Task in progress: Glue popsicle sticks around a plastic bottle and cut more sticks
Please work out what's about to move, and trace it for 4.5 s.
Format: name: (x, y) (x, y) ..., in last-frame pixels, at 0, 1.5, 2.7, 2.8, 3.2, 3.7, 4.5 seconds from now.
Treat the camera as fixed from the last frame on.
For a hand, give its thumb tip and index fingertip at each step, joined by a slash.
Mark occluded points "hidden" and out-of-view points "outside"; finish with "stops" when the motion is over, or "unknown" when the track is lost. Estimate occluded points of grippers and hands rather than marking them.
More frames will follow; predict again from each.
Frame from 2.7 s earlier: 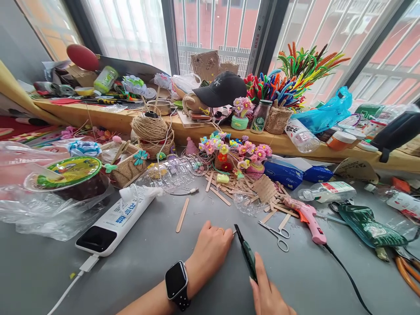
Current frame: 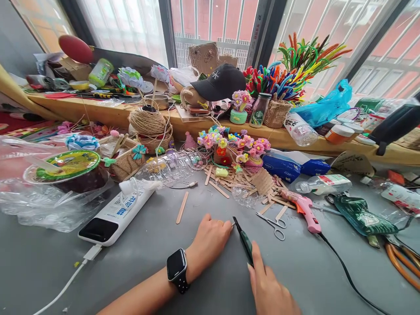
dark green utility knife: (248, 249) (248, 248) (247, 244) (249, 248) (251, 251) (251, 252) (245, 240)

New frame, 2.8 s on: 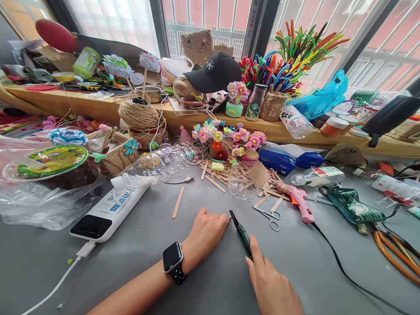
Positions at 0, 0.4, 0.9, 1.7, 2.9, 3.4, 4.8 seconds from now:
dark green utility knife: (245, 240) (246, 242) (247, 244) (242, 232) (242, 235) (245, 237) (245, 243)

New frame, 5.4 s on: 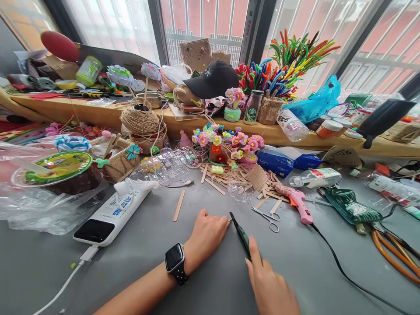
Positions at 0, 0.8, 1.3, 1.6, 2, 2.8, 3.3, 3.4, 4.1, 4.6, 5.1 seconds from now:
dark green utility knife: (244, 242) (244, 238) (246, 243) (243, 236) (247, 245) (244, 239) (244, 236) (247, 244) (268, 232) (262, 234) (266, 236)
wooden popsicle stick: (230, 220) (230, 219) (231, 220) (230, 218) (230, 221) (230, 221) (231, 219) (229, 220) (227, 210) (227, 208) (233, 216)
left hand: (227, 222)/(221, 230) (227, 222)/(221, 230) (227, 222)/(222, 230) (228, 221)/(221, 230) (228, 222)/(221, 230) (228, 221)/(222, 230) (227, 222)/(222, 230) (227, 222)/(222, 230) (225, 211)/(215, 223) (224, 211)/(224, 227) (230, 220)/(224, 229)
right hand: (255, 260)/(252, 240) (255, 260)/(252, 241) (255, 261)/(251, 241) (255, 262)/(251, 242) (256, 260)/(252, 241) (255, 260)/(251, 241) (254, 259)/(252, 239) (255, 260)/(253, 240) (272, 248)/(271, 226) (264, 244)/(264, 230) (248, 214)/(241, 218)

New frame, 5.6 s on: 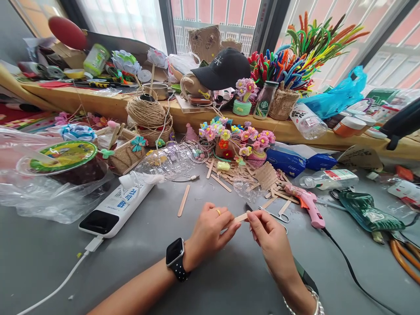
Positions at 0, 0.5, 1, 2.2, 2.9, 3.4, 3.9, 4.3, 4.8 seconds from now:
dark green utility knife: (274, 239) (274, 239) (274, 239) (271, 238) (260, 234) (254, 236) stops
wooden popsicle stick: (240, 218) (240, 220) (240, 224) (232, 213) stops
left hand: (237, 224)/(230, 230) (233, 224)/(229, 237) (236, 220)/(224, 245) (229, 216)/(226, 221) (229, 219)/(224, 226) stops
right hand: (250, 216)/(247, 224) (252, 217)/(245, 222) (251, 217)/(247, 233) (268, 246)/(277, 240) (263, 247)/(265, 248) (260, 246)/(264, 253) stops

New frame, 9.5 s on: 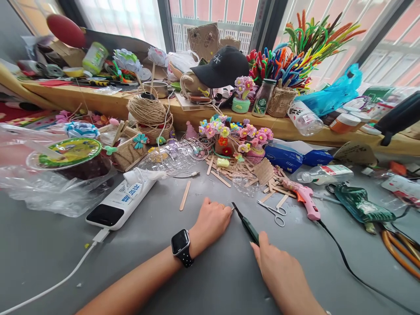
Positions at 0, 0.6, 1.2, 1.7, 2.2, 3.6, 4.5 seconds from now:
dark green utility knife: (251, 230) (250, 227) (247, 223) (252, 229) (248, 224) (252, 232) (247, 220)

